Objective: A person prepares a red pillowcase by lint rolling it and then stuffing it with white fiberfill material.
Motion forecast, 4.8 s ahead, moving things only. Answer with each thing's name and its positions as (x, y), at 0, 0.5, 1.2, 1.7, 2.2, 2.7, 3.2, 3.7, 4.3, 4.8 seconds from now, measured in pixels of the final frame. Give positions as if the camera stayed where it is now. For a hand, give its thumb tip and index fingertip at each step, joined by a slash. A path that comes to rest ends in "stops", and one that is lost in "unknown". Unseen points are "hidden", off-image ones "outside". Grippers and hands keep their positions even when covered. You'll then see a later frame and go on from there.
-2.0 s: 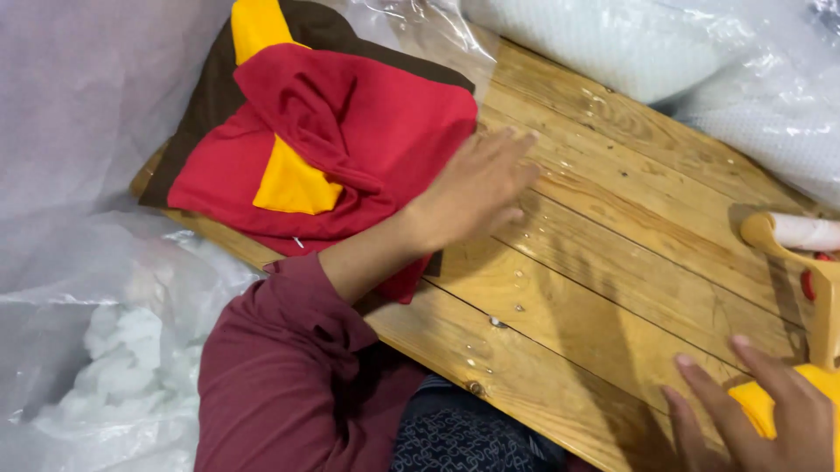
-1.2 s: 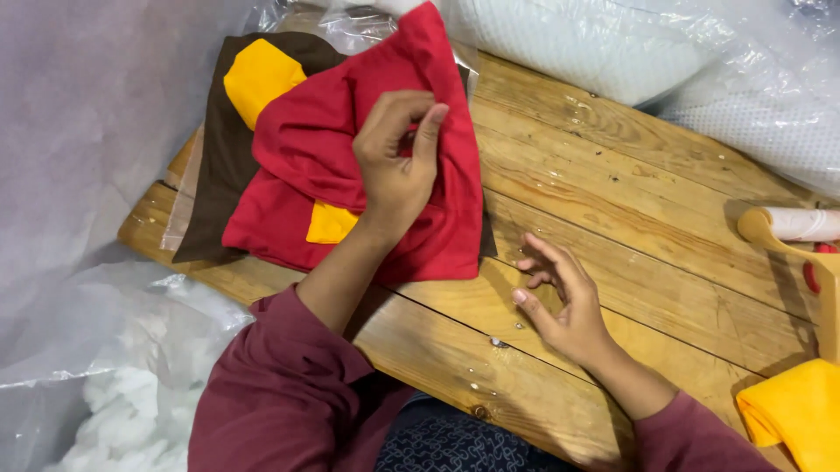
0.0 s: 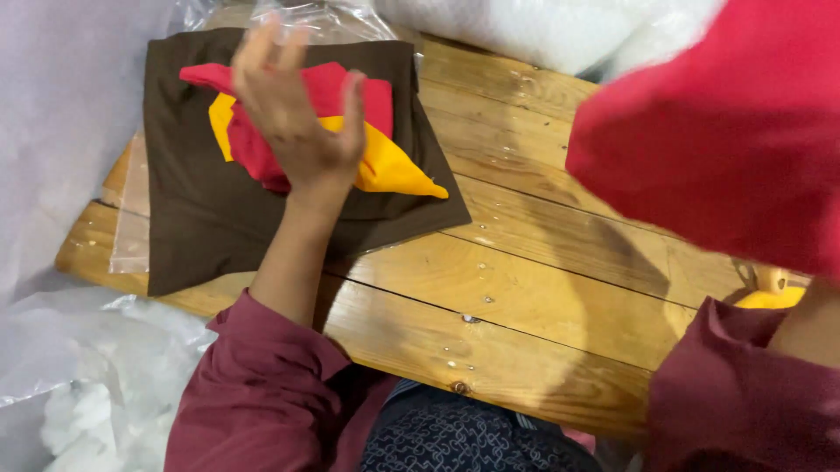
red zippered pillowcase: (722, 138) (569, 258) (574, 179) (579, 182) (588, 190) (580, 201) (578, 201) (565, 205) stops
crumpled yellow pillowcase: (381, 164) (381, 164) (381, 164) (298, 124) (322, 163) stops
dark brown fabric: (230, 210) (230, 210) (230, 210) (220, 200) (251, 210) stops
left hand: (356, 77)/(311, 40) (502, 225)/(504, 187) (474, 173)/(476, 157) (387, 191)/(385, 150) (519, 248)/(514, 246) (518, 283)/(506, 280) (512, 286)/(497, 285) (503, 299)/(499, 293) (536, 264)/(525, 270) (543, 279)/(536, 267)
right hand: (703, 201)/(691, 149) (626, 284)/(619, 275) (623, 257)/(631, 230) (565, 302)/(573, 290) (584, 297)/(591, 308) (579, 312)/(587, 318) (562, 316)/(570, 324) (562, 319)/(575, 324) (555, 309)/(560, 298) (584, 290)/(577, 288)

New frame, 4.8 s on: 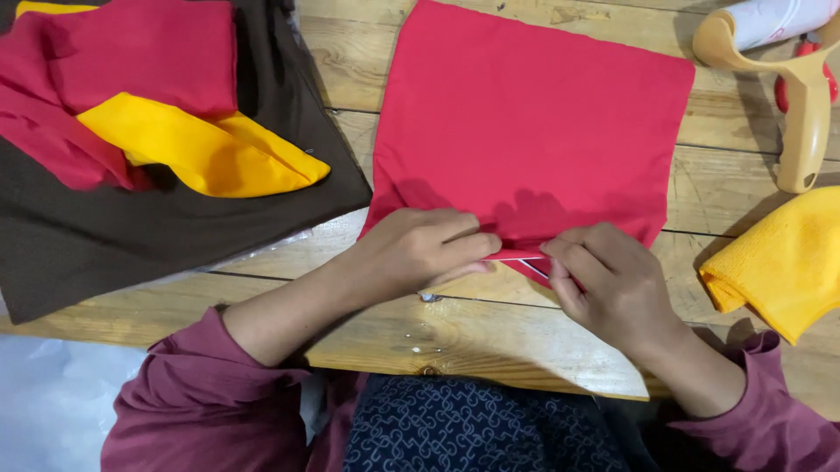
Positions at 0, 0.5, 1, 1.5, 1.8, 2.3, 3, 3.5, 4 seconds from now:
red zippered pillowcase: (528, 142) (530, 157) (512, 157) (505, 151) (507, 158) (502, 147) (508, 156) stops
lint roller with tan handle: (790, 68) (798, 68) (731, 99) (482, 191) (443, 129) (454, 239) (592, 260) (456, 114) (472, 62)
left hand: (491, 267)/(483, 250) (470, 271)/(496, 269) (507, 359)/(521, 297) (493, 336)/(510, 302) (488, 332)/(507, 305) (487, 334)/(510, 307) (503, 349)/(510, 307) stops
right hand: (555, 254)/(546, 251) (776, 147)/(828, 95) (756, 169)/(773, 112) (552, 250)/(531, 198) (536, 188)/(504, 131) (546, 300)/(514, 239) (703, 331)/(663, 258) (522, 160)/(509, 110) (582, 122)/(556, 64)

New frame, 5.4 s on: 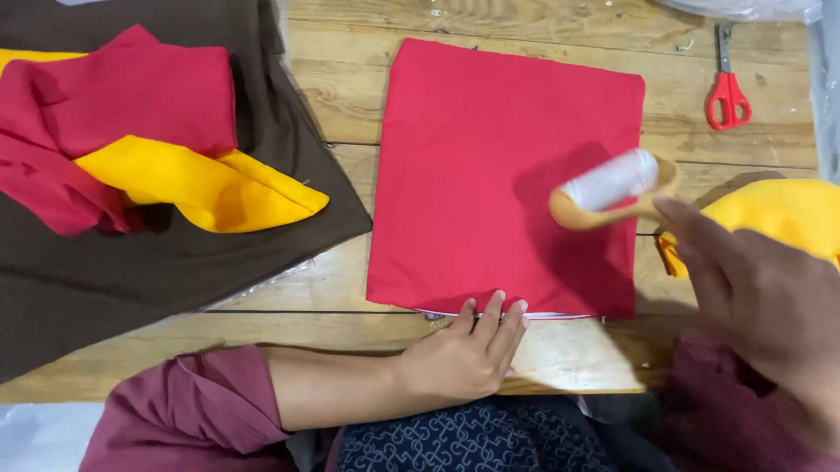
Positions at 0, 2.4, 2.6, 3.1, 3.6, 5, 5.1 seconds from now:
red zippered pillowcase: (507, 181) (691, 247) (568, 186) (506, 171) (500, 177) (505, 180) (503, 173)
lint roller with tan handle: (623, 199) outside outside (760, 142) (643, 228) (591, 121) (581, 190)
left hand: (513, 356)/(523, 320) (456, 36)/(506, 30) (421, 36)/outside (522, 377)/(561, 306) (526, 383)/(567, 315) (521, 381)/(561, 316) (520, 381)/(560, 315)

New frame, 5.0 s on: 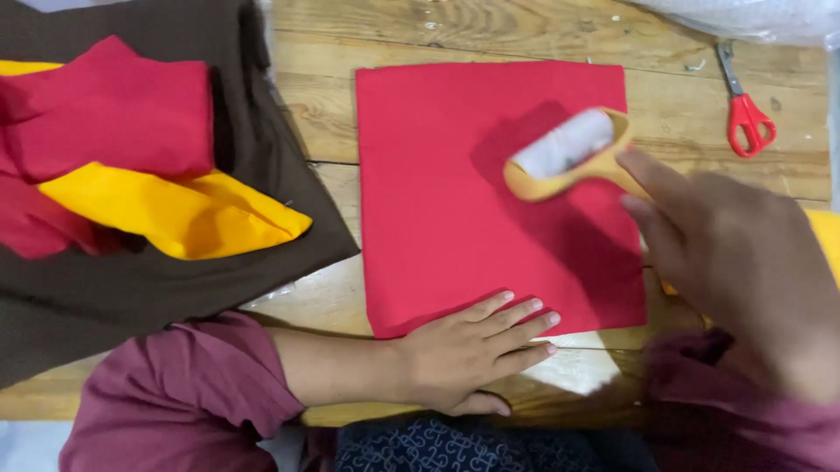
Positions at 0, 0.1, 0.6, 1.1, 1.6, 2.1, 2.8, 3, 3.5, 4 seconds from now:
lint roller with tan handle: (584, 161) (571, 230) (442, 204) (435, 187) (416, 174) (380, 133) (508, 198) (454, 120) (599, 284) (500, 76)
right hand: (629, 211)/(624, 159) (631, 283)/(615, 223) (508, 248)/(490, 207) (502, 235)/(487, 195) (478, 212)/(471, 174) (451, 160)/(443, 118) (548, 242)/(547, 197) (496, 167)/(494, 121) (652, 335)/(647, 276) (530, 118)/(539, 72)

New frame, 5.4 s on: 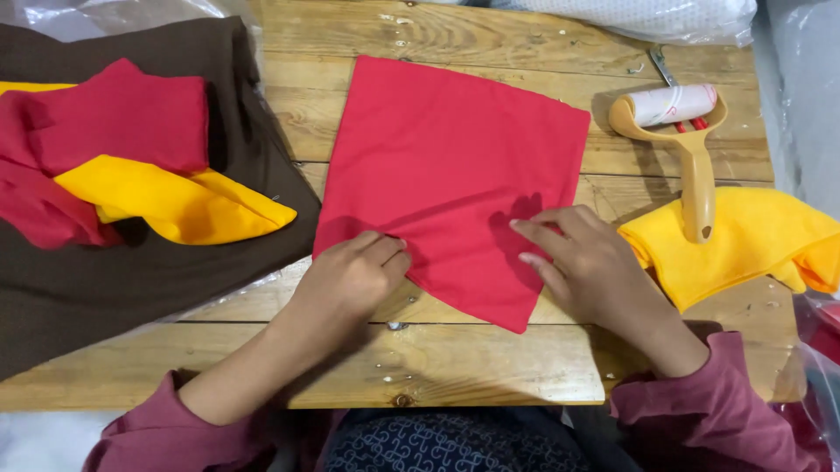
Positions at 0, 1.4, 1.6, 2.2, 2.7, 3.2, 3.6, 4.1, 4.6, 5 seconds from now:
red zippered pillowcase: (453, 184) (417, 195) (411, 186) (394, 155) (440, 169) (435, 182) (431, 197) (462, 216) (454, 234) (485, 275)
left hand: (395, 271)/(401, 270) (365, 199)/(359, 163) (461, 331)/(469, 253) (373, 223)/(398, 214) (447, 270)/(452, 268) (453, 311)/(451, 298) (420, 271)/(432, 250) (427, 269)/(422, 268) (378, 235)/(402, 235) (407, 269)/(432, 270)
right hand: (527, 254)/(520, 224) (542, 249)/(522, 242) (515, 282)/(519, 269) (514, 249)/(500, 223) (514, 260)/(512, 249) (506, 269)/(499, 268) (548, 259)/(531, 246) (583, 265)/(579, 280) (540, 275)/(526, 286) (593, 285)/(542, 250)

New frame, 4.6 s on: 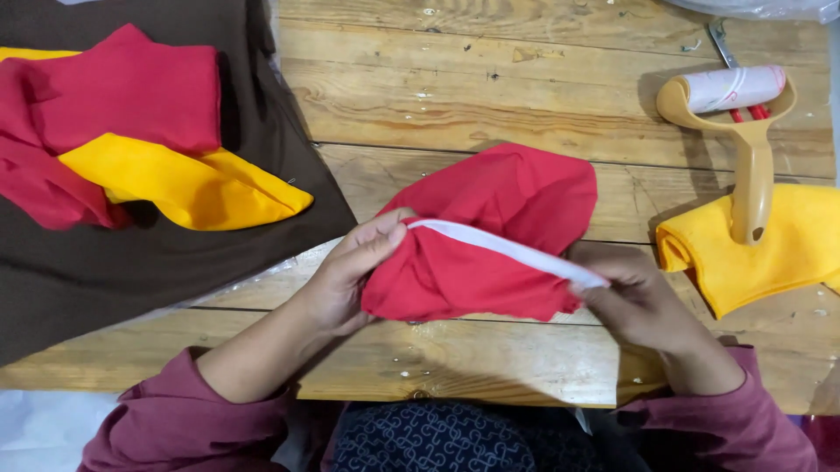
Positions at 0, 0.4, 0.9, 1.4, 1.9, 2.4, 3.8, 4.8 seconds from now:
red zippered pillowcase: (486, 236) (515, 279) (531, 307) (517, 277) (493, 255) (539, 298) (481, 216) (514, 233)
left hand: (404, 236)/(429, 236) (433, 272)/(458, 272) (414, 320)/(479, 217) (419, 323)/(470, 221) (409, 246)/(402, 215) (475, 431)/(508, 453) (492, 249)/(493, 251) (458, 257)/(458, 198)
right hand: (577, 284)/(560, 295) (633, 296)/(574, 252) (629, 292)/(604, 247) (638, 252)/(615, 256) (591, 249)/(624, 184) (510, 342)/(472, 320) (515, 273)/(523, 261) (532, 304)/(541, 272)

